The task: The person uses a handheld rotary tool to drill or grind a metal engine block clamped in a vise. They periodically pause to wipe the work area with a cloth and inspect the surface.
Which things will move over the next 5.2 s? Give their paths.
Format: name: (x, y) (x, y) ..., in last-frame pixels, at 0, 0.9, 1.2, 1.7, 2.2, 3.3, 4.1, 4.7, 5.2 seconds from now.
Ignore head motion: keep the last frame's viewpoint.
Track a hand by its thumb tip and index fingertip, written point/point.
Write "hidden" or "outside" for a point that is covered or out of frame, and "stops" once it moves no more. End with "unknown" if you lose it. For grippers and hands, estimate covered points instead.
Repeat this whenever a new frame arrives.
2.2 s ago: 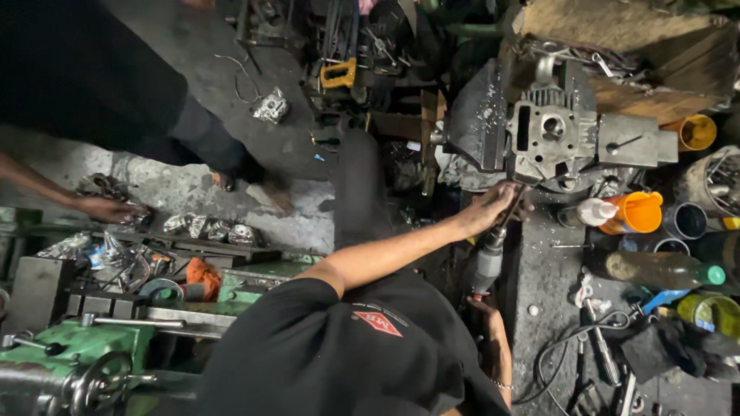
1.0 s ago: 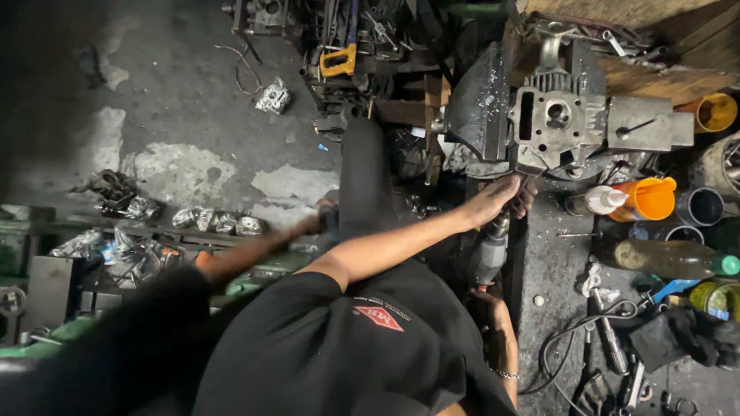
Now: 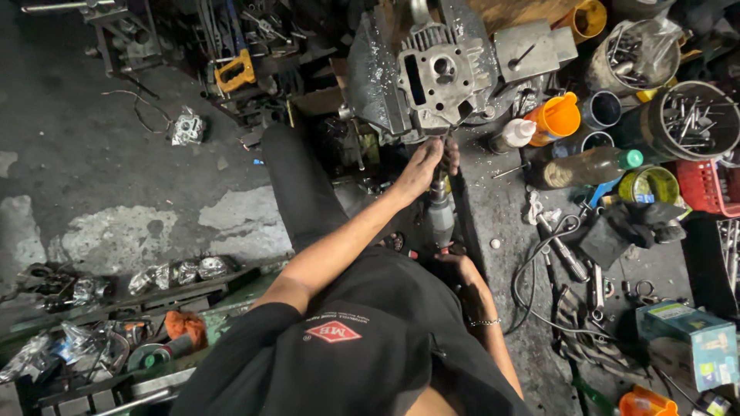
thin dark rod bit: (444, 156) (431, 162) (429, 162) (428, 158) (428, 155) (435, 155) (441, 157) (452, 153) (453, 153)
left hand: (438, 141)/(453, 149) (438, 146)/(453, 150) (437, 146)/(450, 149) (428, 143)/(450, 151) (430, 141)/(462, 147) (429, 142)/(449, 157) (444, 213)/(444, 196) stops
right hand: (439, 255)/(439, 248) (445, 261)/(442, 264) (441, 262)/(439, 255) (440, 263)/(438, 253) (440, 263)/(436, 259) (440, 257)/(441, 250) (458, 234)/(441, 245) (461, 235)/(439, 249) (450, 241)/(436, 256)

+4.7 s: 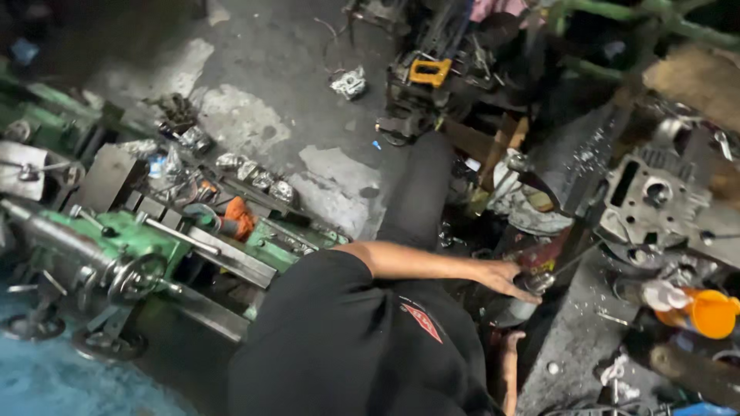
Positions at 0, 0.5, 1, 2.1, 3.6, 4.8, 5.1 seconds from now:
grey corded electric drill: (512, 312) (513, 311) (517, 309) (513, 305) (506, 303) (504, 303) (509, 298)
thin dark rod bit: (575, 259) (575, 259) (577, 260) (554, 251) (545, 250) (542, 248) (542, 245)
left hand: (533, 304)/(535, 283) (531, 305)/(537, 288) (535, 304)/(526, 296) (536, 299)/(540, 284) (528, 298)/(534, 288) stops
right hand: (524, 330)/(492, 325) (508, 326)/(483, 328) (502, 326)/(484, 328) (497, 323)/(496, 325) (491, 322)/(493, 326) stops

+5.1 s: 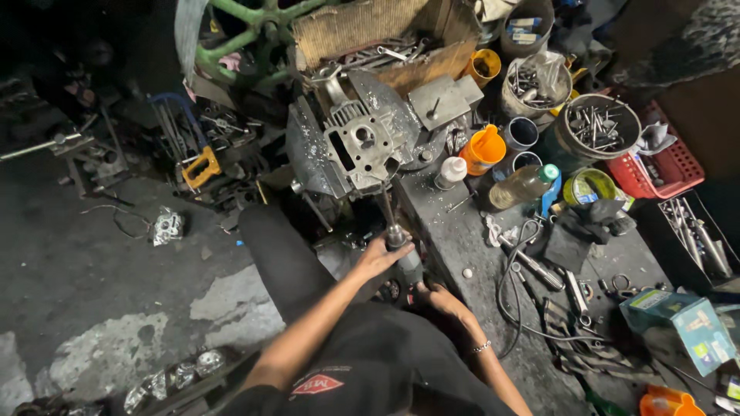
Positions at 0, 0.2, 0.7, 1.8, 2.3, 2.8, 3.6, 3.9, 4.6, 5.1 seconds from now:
left hand: (411, 248)/(407, 237) (413, 248)/(408, 237) (411, 251)/(411, 239) (412, 255)/(408, 241) (411, 253)/(402, 228) (411, 252)/(401, 222) (412, 255)/(404, 225) (410, 254)/(404, 228) (410, 252)/(404, 230) (408, 248)/(401, 224)

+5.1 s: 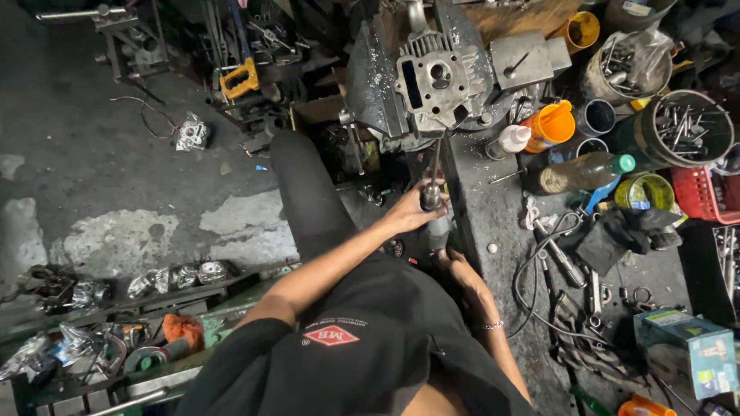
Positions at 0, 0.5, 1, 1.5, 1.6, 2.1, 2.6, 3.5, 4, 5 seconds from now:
grey corded electric drill: (437, 228) (441, 220) (451, 224) (456, 223) (456, 224) (457, 221) (453, 228) (445, 231) (441, 231) (432, 234)
thin dark rod bit: (436, 162) (446, 156) (456, 151) (460, 151) (459, 151) (460, 148) (458, 153) (452, 157) (444, 159) (429, 162)
left hand: (444, 210)/(441, 184) (445, 207)/(447, 185) (462, 218)/(457, 198) (464, 214)/(458, 194) (464, 214)/(458, 194) (466, 214)/(450, 174) (465, 218)/(453, 186) (459, 221)/(450, 178) (451, 220)/(441, 181) (450, 216)/(447, 194)
right hand: (441, 249)/(446, 248) (440, 241)/(432, 249) (457, 238)/(443, 257) (451, 243)/(458, 232) (453, 241)/(458, 233) (452, 246)/(447, 239) (445, 251)/(442, 249) (445, 256)/(438, 254) (443, 253)/(435, 256) (423, 260)/(433, 258)

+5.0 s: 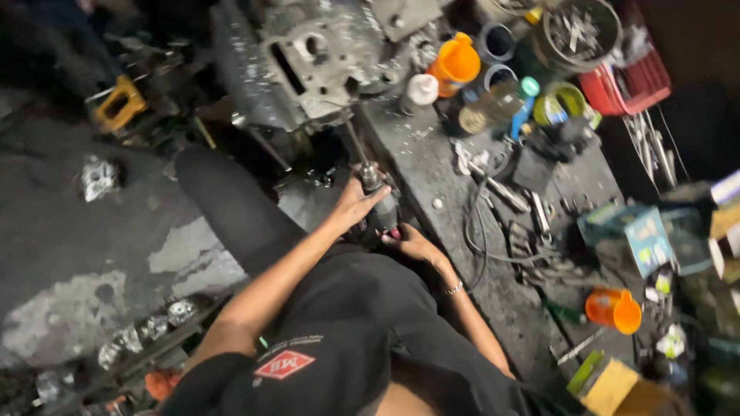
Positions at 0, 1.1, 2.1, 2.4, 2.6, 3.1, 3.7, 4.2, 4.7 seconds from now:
grey corded electric drill: (383, 210) (545, 179) (548, 187) stops
left hand: (392, 190)/(383, 169) (367, 150)/(355, 143) (350, 142)/(355, 139) (358, 159)/(356, 154) (343, 133)/(354, 133) (348, 138)/(352, 131) (335, 131)/(346, 129) (344, 124)/(356, 126) (345, 148)/(347, 138)
right hand: (383, 239)/(392, 232) (523, 169)/(525, 164) (357, 123)/(344, 125) (356, 118)/(342, 118) (361, 135)/(349, 132) (364, 122)/(343, 124) (361, 127)/(343, 127) (357, 137)/(343, 135) (355, 121)/(336, 122)

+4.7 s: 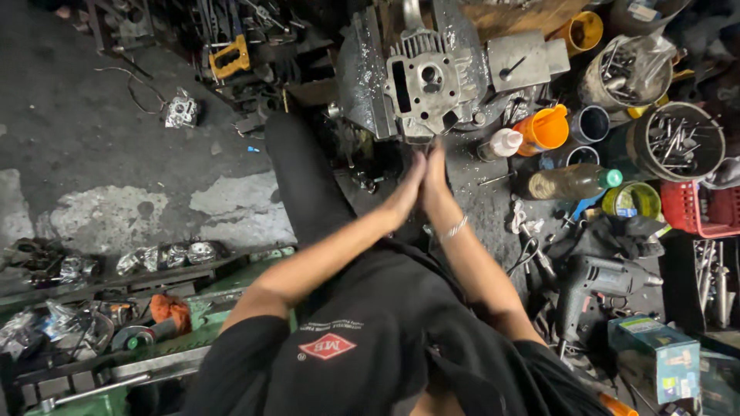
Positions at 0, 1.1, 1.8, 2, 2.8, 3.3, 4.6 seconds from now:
thin dark rod bit: (428, 149) (424, 157) (431, 158) (428, 159) (429, 164) (431, 160) (435, 152)
left hand: (417, 161)/(420, 153) (421, 145)/(436, 155) (423, 177)/(422, 166) (417, 147)/(423, 149) (422, 177)/(422, 163) (422, 176)/(425, 173) (425, 161)/(432, 162)
right hand: (435, 141)/(417, 135) (438, 160)/(422, 153) (440, 125)/(420, 127) (438, 157)/(426, 150) (440, 131)/(422, 131) (452, 134)/(428, 125) (448, 142)/(429, 138)

